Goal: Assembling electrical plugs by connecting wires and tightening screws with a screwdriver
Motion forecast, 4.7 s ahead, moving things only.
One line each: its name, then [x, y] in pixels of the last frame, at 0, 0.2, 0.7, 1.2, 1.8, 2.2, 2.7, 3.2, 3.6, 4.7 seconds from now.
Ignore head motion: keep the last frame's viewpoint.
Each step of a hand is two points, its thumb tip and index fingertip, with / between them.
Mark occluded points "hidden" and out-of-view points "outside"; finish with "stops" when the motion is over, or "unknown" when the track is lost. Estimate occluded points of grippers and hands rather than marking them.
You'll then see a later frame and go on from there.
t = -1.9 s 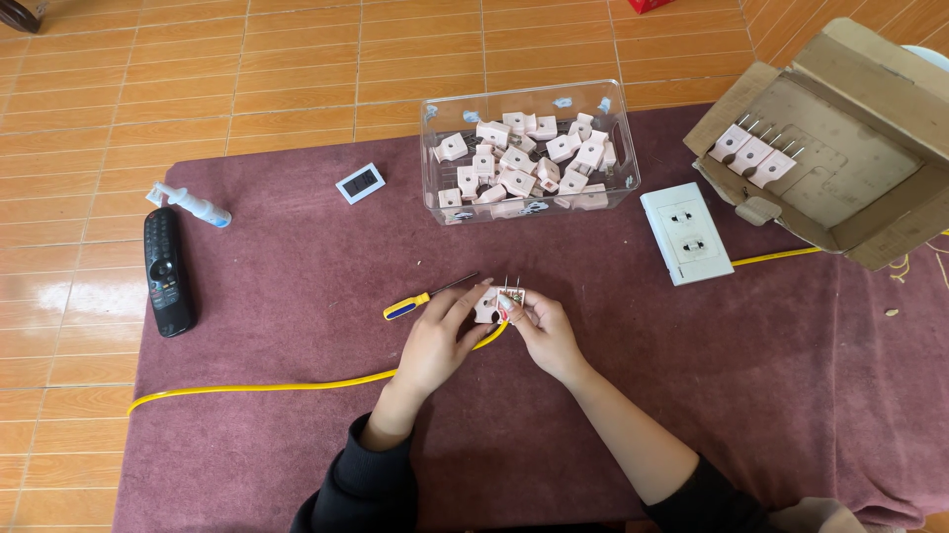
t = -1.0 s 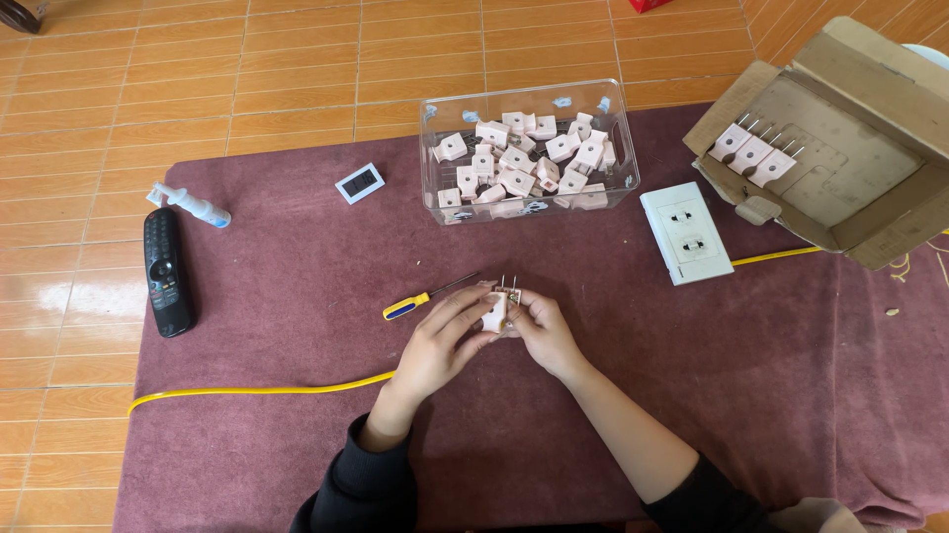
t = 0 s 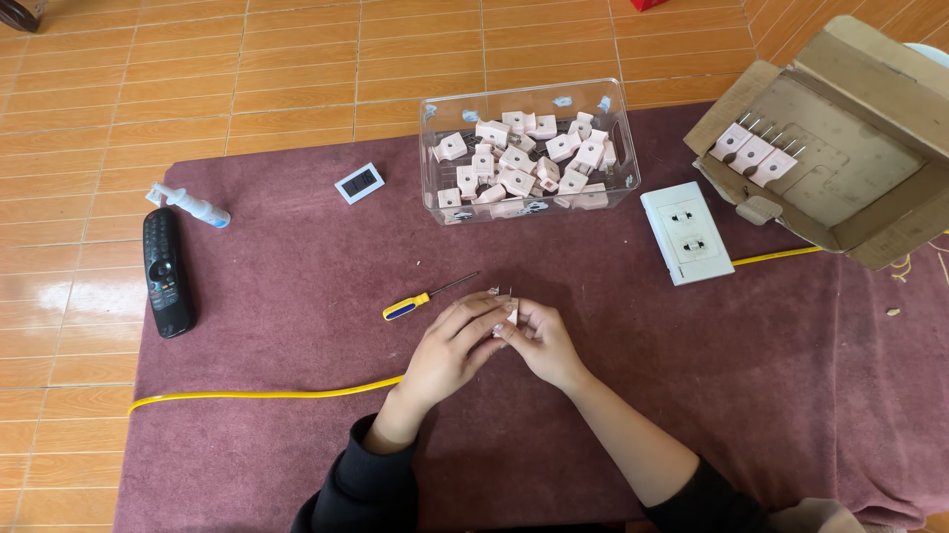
pale pink two-pin plug: [507, 314] [506, 310] [538, 285] [524, 296] [524, 292] [520, 289] stops
yellow and blue screwdriver: [421, 299] [421, 299] [426, 293] [441, 324] [427, 313] [419, 302] [422, 302] [422, 302] [421, 302] [444, 301]
left hand: [507, 339]/[512, 310] [478, 325]/[472, 288] [421, 314]/[425, 293] [444, 320]/[446, 316] [425, 303]/[435, 305] [402, 293]/[419, 294] [407, 293]/[423, 294] [407, 294]/[423, 294] [404, 294]/[422, 293] [435, 300]/[445, 289]
right hand: [495, 322]/[491, 317] [497, 319]/[491, 307] [533, 290]/[536, 289] [521, 303]/[519, 299] [522, 302]/[521, 294] [518, 301]/[516, 291] stops

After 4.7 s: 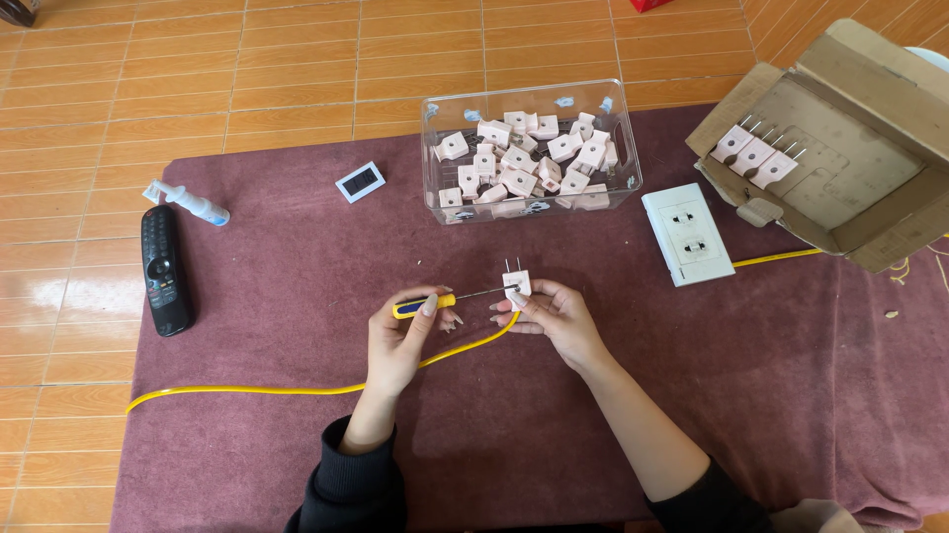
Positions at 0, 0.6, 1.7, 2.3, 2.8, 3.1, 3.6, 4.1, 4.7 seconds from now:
pale pink two-pin plug: [516, 284] [516, 284] [544, 273] [540, 279] [518, 288] [524, 282] [542, 267] [536, 266] [533, 269]
yellow cable: [329, 391] [329, 391] [337, 377] [337, 381] [331, 396] [332, 386] [334, 362] stops
left hand: [433, 301]/[443, 290] [440, 302]/[449, 291] [444, 294]/[454, 286] [453, 298]/[462, 291] [442, 291]/[453, 286] [436, 288]/[448, 284] [425, 286]/[436, 280] [452, 303]/[455, 283] [460, 308]/[458, 287]
right hand: [517, 297]/[512, 289] [517, 295]/[513, 290] [541, 280]/[538, 273] [538, 288]/[540, 276] [521, 297]/[513, 294] [526, 289]/[518, 289] [538, 276]/[538, 273] [532, 280]/[533, 269] [529, 283]/[531, 273]

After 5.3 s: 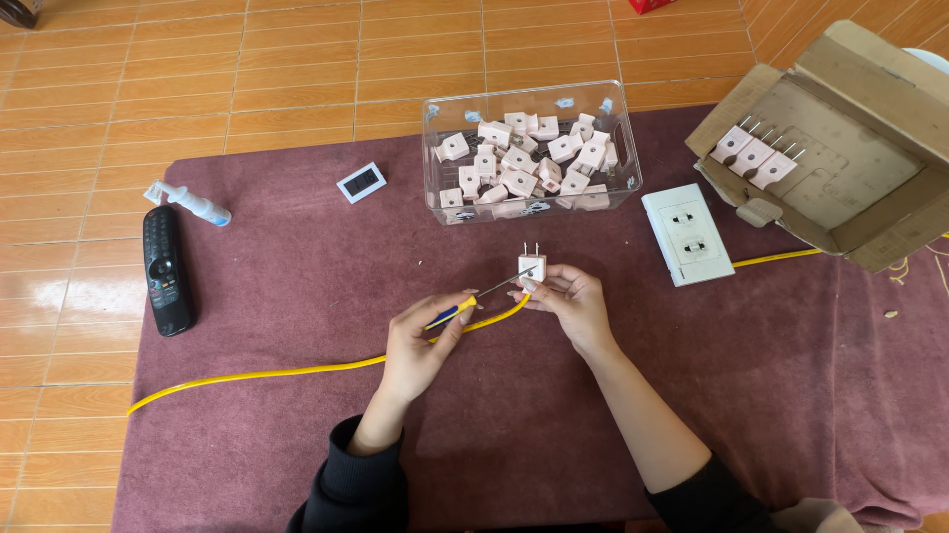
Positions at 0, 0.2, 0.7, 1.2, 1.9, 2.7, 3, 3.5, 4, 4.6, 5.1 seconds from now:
left hand: [467, 314]/[472, 295] [470, 319]/[477, 300] [471, 324]/[475, 309] [470, 320]/[477, 303] [469, 325]/[473, 311] [469, 319]/[479, 298] [470, 310]/[474, 281] [452, 306]/[447, 270] [458, 307]/[465, 279] [468, 316]/[477, 296] [468, 313]/[484, 299]

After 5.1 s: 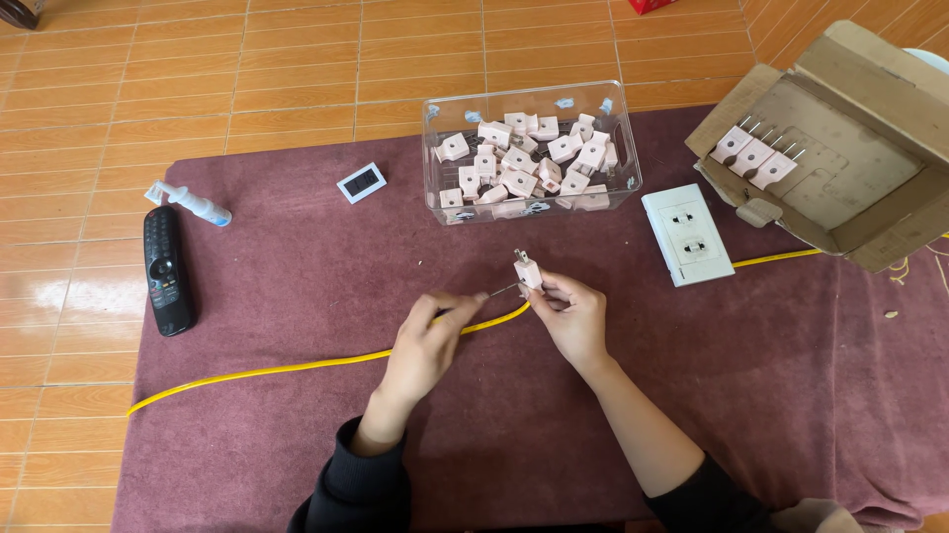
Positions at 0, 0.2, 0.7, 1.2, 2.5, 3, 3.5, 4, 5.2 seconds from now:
pale pink two-pin plug: [528, 272] [528, 270] [527, 273] [526, 277] [528, 276] [527, 283] [544, 301] [499, 336] [496, 323]
yellow and blue screwdriver: [467, 305] [462, 309] [459, 305] [468, 308] [466, 311] [423, 291] stops
white socket box: [688, 234] [688, 234] [688, 234] [688, 234] [688, 234] [688, 234] [688, 234] [688, 234] [575, 299]
yellow cable: [335, 361] [334, 360] [335, 359] [335, 364] [334, 369] [334, 381] [337, 390] [318, 399] [319, 396]
left hand: [467, 314]/[483, 300] [449, 299]/[441, 268] [457, 300]/[458, 278] [471, 314]/[478, 293] [463, 320]/[486, 311] [478, 329]/[483, 308] [520, 358]/[518, 322] [505, 346]/[501, 318] [500, 335]/[495, 308]
right hand: [525, 291]/[534, 269] [527, 290]/[536, 269] [527, 291]/[534, 270] [528, 294]/[536, 271] [529, 294]/[534, 273] [536, 281]/[530, 270] [545, 297]/[529, 288] [519, 304]/[518, 312] [590, 348]/[592, 277]

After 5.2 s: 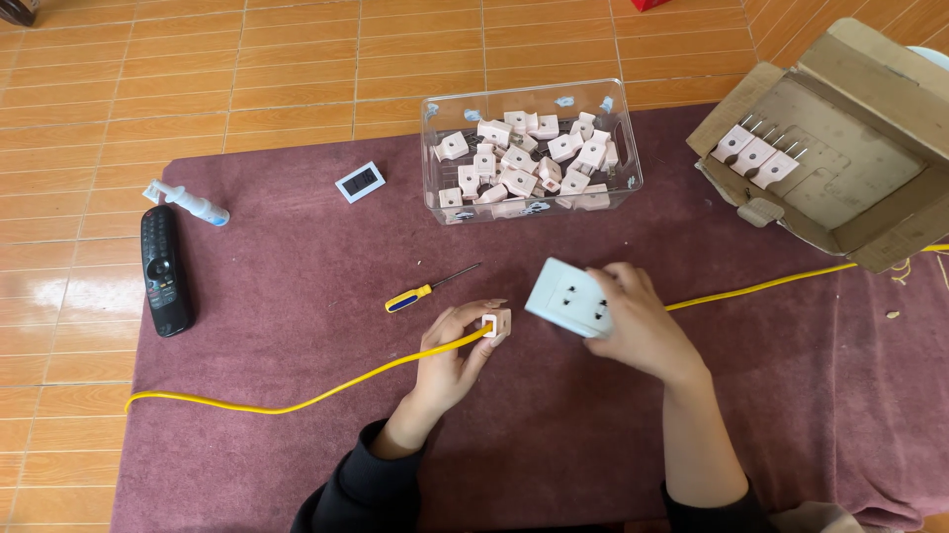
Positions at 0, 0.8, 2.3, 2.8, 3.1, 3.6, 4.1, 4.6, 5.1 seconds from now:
white socket box: [574, 299] [520, 323] stops
left hand: [500, 335]/[495, 308] [505, 327]/[493, 313] [510, 358]/[491, 282] [512, 358]/[497, 286] [511, 358]/[489, 278] [510, 357]/[491, 280] stops
right hand: [589, 348]/[591, 277] [527, 359]/[508, 288] [528, 360]/[516, 274] stops

